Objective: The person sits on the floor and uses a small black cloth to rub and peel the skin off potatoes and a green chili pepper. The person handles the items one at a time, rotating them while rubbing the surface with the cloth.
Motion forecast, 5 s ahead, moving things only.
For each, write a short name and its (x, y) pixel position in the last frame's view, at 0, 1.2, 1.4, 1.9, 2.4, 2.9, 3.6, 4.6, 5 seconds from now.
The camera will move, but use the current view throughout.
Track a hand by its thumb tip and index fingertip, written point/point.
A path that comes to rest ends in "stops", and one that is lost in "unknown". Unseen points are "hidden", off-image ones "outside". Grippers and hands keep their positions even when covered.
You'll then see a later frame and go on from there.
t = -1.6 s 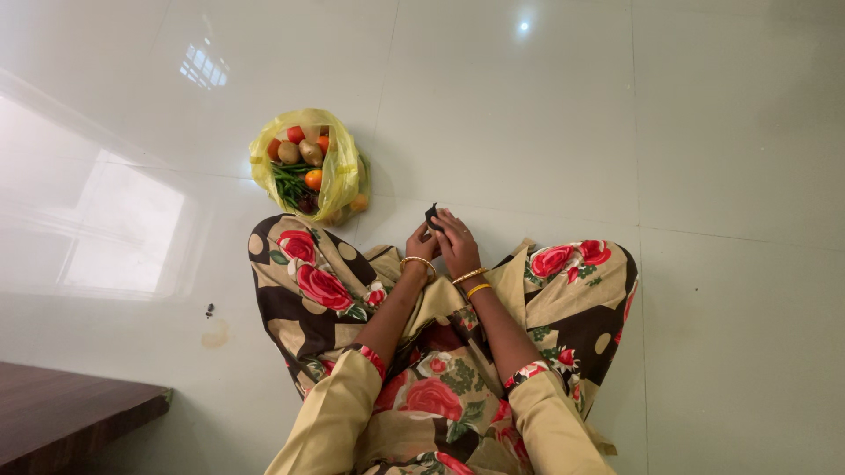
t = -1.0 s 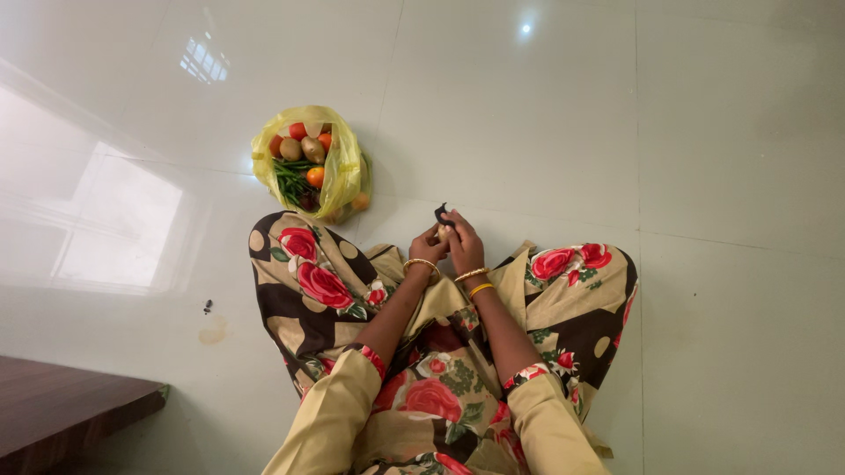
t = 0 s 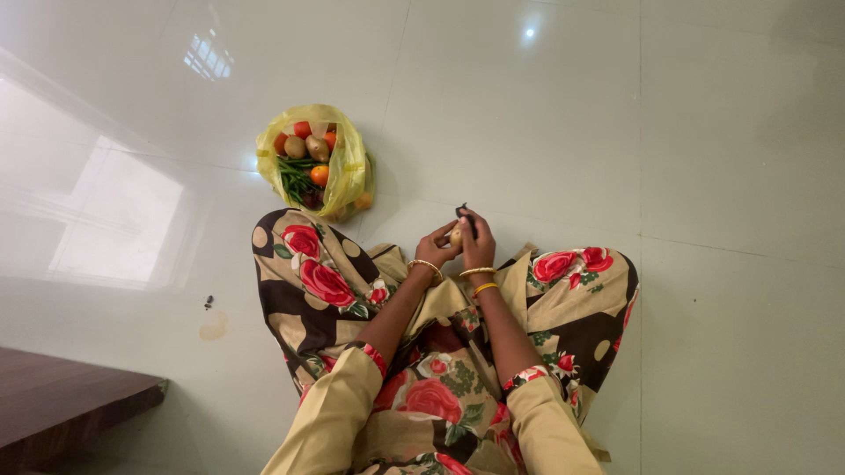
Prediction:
small black cloth: (463, 214) (460, 216) (451, 221) (457, 219) (469, 219) (452, 218) (458, 219) (469, 226) (445, 219)
right hand: (466, 221)/(465, 214) (464, 221)/(461, 214) (454, 226)/(450, 220) (466, 221)/(464, 214) (477, 217)/(469, 214) (458, 222)/(456, 213) (463, 221)/(462, 214) (479, 217)/(470, 220) (449, 224)/(445, 218)

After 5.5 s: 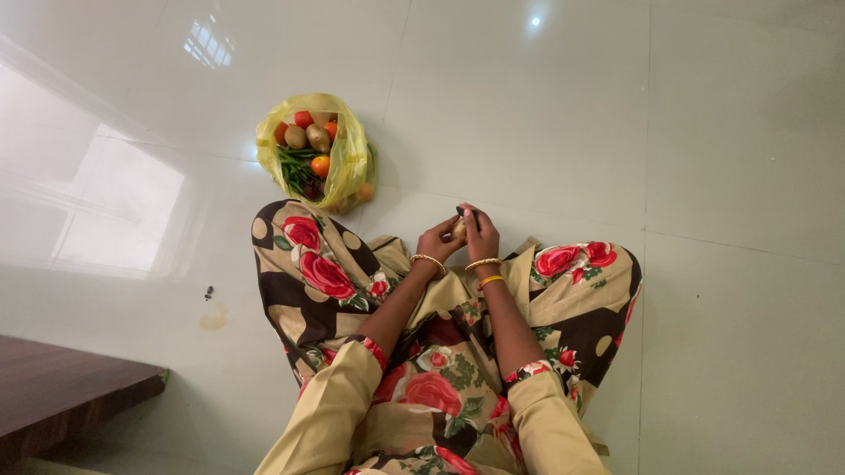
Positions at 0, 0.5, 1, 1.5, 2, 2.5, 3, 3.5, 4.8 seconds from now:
small black cloth: (462, 211) (470, 207) (472, 208) (475, 210) (455, 207) (475, 211) (504, 173) (513, 198) (513, 170)
round brown potato: (459, 228) (459, 220) (466, 227) (465, 227) (465, 227) (465, 227) (492, 203) (519, 179) (519, 179)
left hand: (466, 239)/(455, 214) (461, 233)/(454, 211) (459, 229)/(459, 214) (462, 231)/(460, 218) (447, 217)/(447, 213) (464, 238)/(449, 213) (446, 228)/(449, 218) (312, 150)/(294, 143) (303, 151)/(264, 146)
right hand: (469, 212)/(464, 207) (476, 210)/(471, 202) (489, 206)/(476, 207) (477, 208)/(470, 203) (458, 215)/(457, 201) (466, 213)/(469, 203) (499, 187)/(496, 169) (529, 190)/(524, 176) (516, 193)/(507, 171)

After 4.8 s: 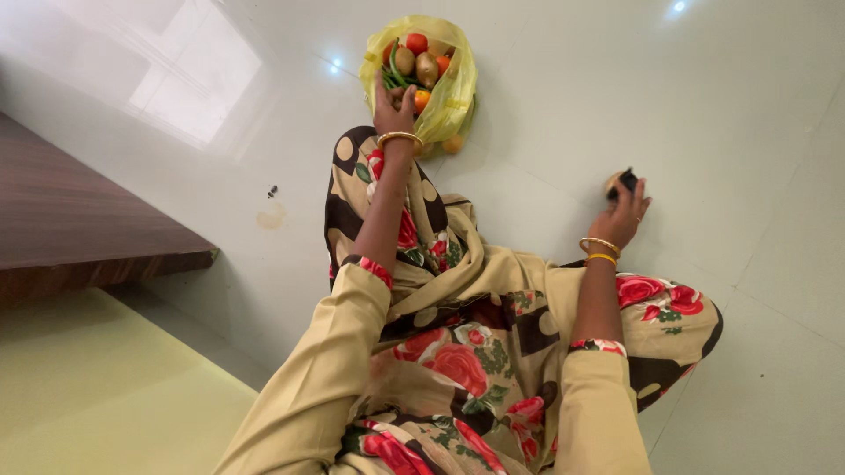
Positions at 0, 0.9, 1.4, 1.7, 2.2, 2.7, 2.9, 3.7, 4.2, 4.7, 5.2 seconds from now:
small black cloth: (625, 183) (556, 225) (550, 221) (545, 223) (543, 225) (560, 221) (537, 222) (548, 221) (573, 223) (570, 220) (546, 219)
long green chili pepper: (395, 67) (563, 214) (554, 203) (561, 210) (559, 211) (546, 228) (551, 208) (564, 207) (545, 230) (548, 228) (567, 207)
left hand: (414, 88)/(376, 69) (544, 219)/(551, 210) (524, 219)/(536, 212) (525, 226)/(531, 225) (521, 222)/(526, 218) (527, 229)/(531, 225) (519, 224)/(524, 217) (523, 227)/(528, 219) (528, 232)/(531, 225) (530, 232)/(532, 225) (526, 225)/(528, 217)
right hand: (617, 209)/(618, 182) (567, 223)/(564, 211) (548, 233)/(551, 214) (549, 228)/(549, 223) (544, 225)/(542, 220) (566, 220)/(563, 215) (543, 220)/(539, 218) (551, 223)/(548, 216) (577, 223)/(572, 214) (574, 221)/(569, 214) (544, 225)/(546, 215)

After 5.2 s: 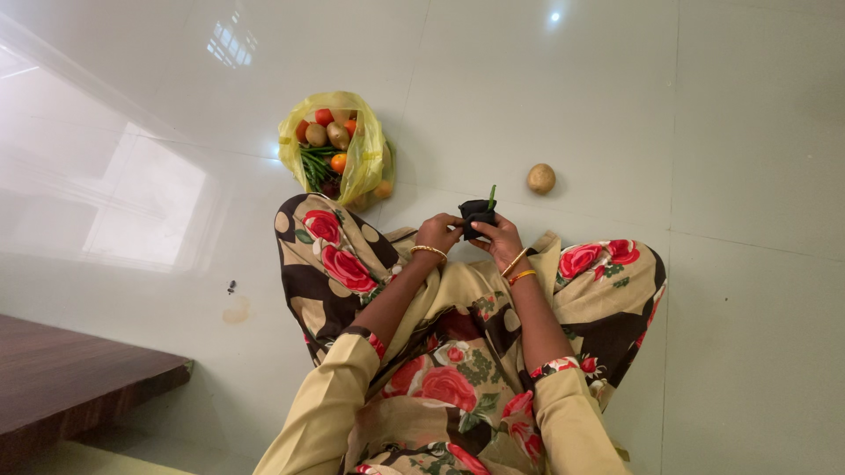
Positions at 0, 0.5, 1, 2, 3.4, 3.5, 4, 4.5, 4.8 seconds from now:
small black cloth: (477, 218) (489, 210) (502, 211) (463, 231) (472, 221) (470, 220) (484, 216) (474, 225) (510, 216)
long green chili pepper: (490, 202) (485, 210) (483, 229) (459, 219) (477, 199) (476, 198) (489, 196) (487, 205) (482, 227)
left hand: (463, 230)/(463, 223) (465, 228)/(464, 223) (469, 234)/(469, 228) (452, 213)/(453, 206) (459, 224)/(459, 233) (457, 223)/(455, 234) (469, 233)/(462, 238) (463, 227)/(458, 232) (463, 228)/(458, 233)
right hand: (476, 223)/(476, 215) (493, 216)/(489, 207) (503, 212)/(501, 202) (462, 240)/(461, 231) (470, 224)/(469, 213) (470, 223)/(469, 213) (486, 218)/(484, 208) (476, 224)/(473, 219) (513, 207)/(508, 202)

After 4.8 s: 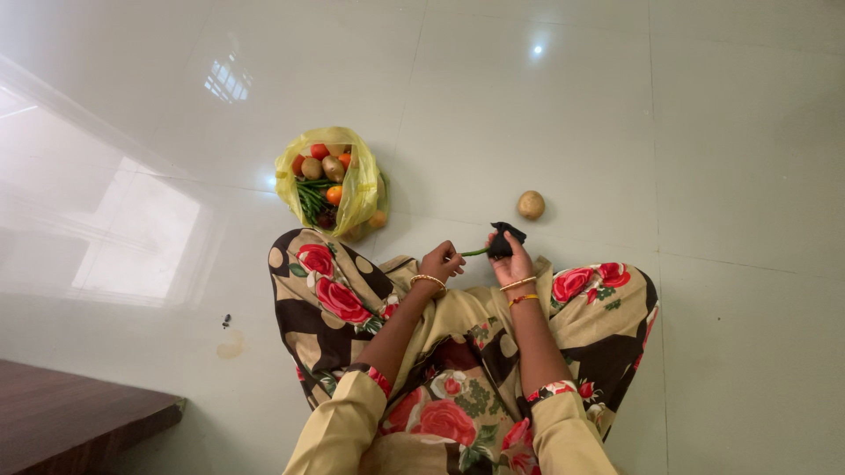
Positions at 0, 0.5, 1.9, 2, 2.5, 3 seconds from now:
small black cloth: (504, 240) (507, 240) (494, 232) (491, 230) (486, 231) (471, 242)
long green chili pepper: (477, 252) (466, 236) (452, 144) (458, 148) (453, 143) (429, 161)
left hand: (458, 253)/(454, 259) (441, 244)/(435, 252) (453, 165)/(450, 162) (457, 169)/(454, 166) (457, 169)/(453, 167) (442, 185)/(433, 173)
right hand: (507, 231)/(502, 227) (509, 236)/(505, 231) (489, 225)/(489, 223) (486, 226)/(487, 225) (481, 225)/(482, 224) (466, 240)/(468, 237)

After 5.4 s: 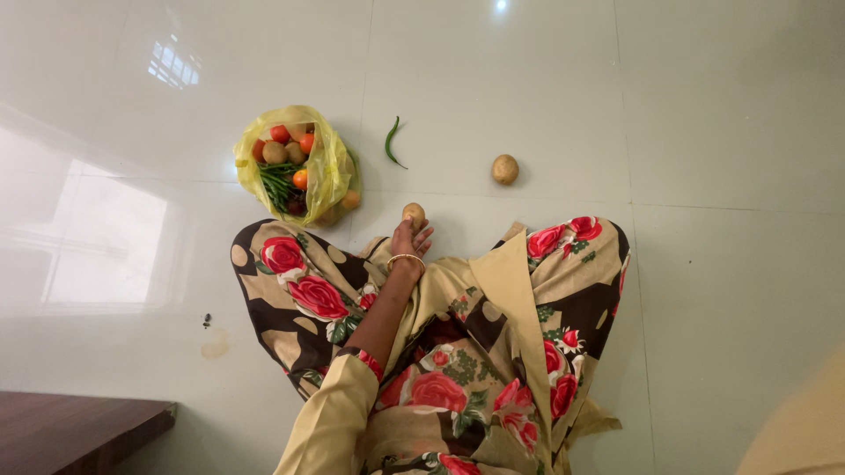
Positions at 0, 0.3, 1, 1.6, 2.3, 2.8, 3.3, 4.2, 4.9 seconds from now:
small black cloth: hidden (782, 140) (415, 222) (444, 211) (425, 216) (453, 222) (453, 229) stops
oblong brown potato: (413, 215) (413, 212) (427, 209) (429, 218) (423, 227) (450, 221) (447, 232) (451, 239) (454, 238)
left hand: (407, 217)/(412, 217) (410, 219)/(408, 216) (422, 222)/(413, 208) (437, 227)/(425, 214) (439, 231)/(426, 219) (446, 229)/(437, 215) (417, 266)/(404, 262) (380, 262)/(363, 258) (371, 252)/(359, 239)
right hand: (830, 126)/(841, 102) (790, 149)/(796, 124) (420, 230)/(418, 216) (456, 212)/(453, 200) (437, 215)/(436, 209) (463, 206)/(449, 212) (461, 212)/(448, 217) stops

